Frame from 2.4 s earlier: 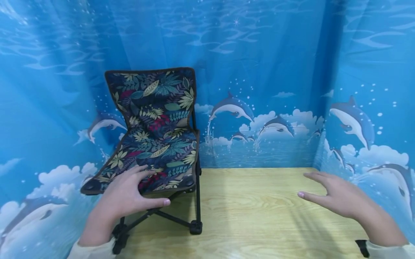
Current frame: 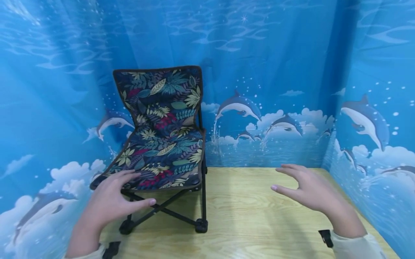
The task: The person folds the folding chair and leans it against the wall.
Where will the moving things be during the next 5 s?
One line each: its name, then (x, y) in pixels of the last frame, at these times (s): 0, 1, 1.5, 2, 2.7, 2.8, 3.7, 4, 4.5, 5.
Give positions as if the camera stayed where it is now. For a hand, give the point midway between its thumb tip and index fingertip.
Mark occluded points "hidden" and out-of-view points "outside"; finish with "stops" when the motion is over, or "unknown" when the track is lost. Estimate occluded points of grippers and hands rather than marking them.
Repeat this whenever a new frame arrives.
left hand: (146, 186) (136, 185) (134, 186) (130, 183) stops
right hand: (273, 178) (251, 177) (242, 175) (231, 175) (218, 177) (216, 177) (198, 182) (193, 181) (184, 186) (181, 190)

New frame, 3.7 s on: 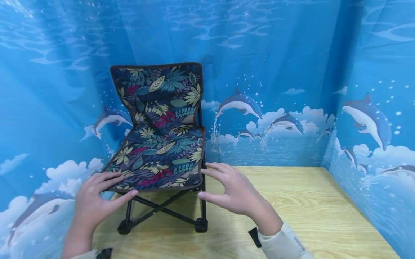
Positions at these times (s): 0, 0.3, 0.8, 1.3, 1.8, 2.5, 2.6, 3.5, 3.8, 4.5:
right hand: (199, 182) (194, 181) (185, 186) (181, 190) (177, 189) stops

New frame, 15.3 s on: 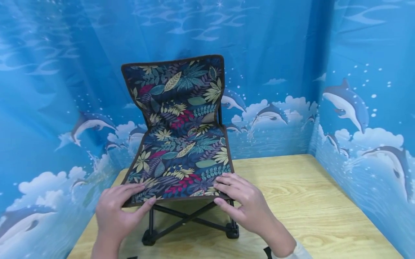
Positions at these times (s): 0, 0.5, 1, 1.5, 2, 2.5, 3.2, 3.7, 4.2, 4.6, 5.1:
left hand: (150, 193) (148, 195) (149, 197) (149, 196) (151, 196) (153, 195) (157, 194) (162, 191) (168, 188) (174, 187) (185, 185)
right hand: (213, 193) (213, 193) (212, 193) (212, 193) (211, 194) (209, 194) (206, 194) (205, 189) (206, 185) (205, 181) (205, 176)

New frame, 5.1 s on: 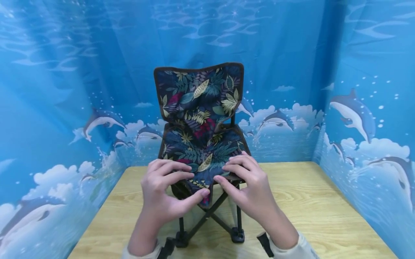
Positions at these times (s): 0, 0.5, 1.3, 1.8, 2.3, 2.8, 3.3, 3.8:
leaf-patterned folding chair: (203, 148) (208, 148) (213, 148) (214, 149) (215, 149) (215, 150) (216, 149) (219, 150)
left hand: (200, 183) (217, 182) (210, 168) (202, 167) (203, 170) (204, 170) (209, 168) (216, 166)
right hand: (218, 175) (219, 172) (230, 164) (232, 167) (234, 169) (235, 170) (233, 167) (228, 164)

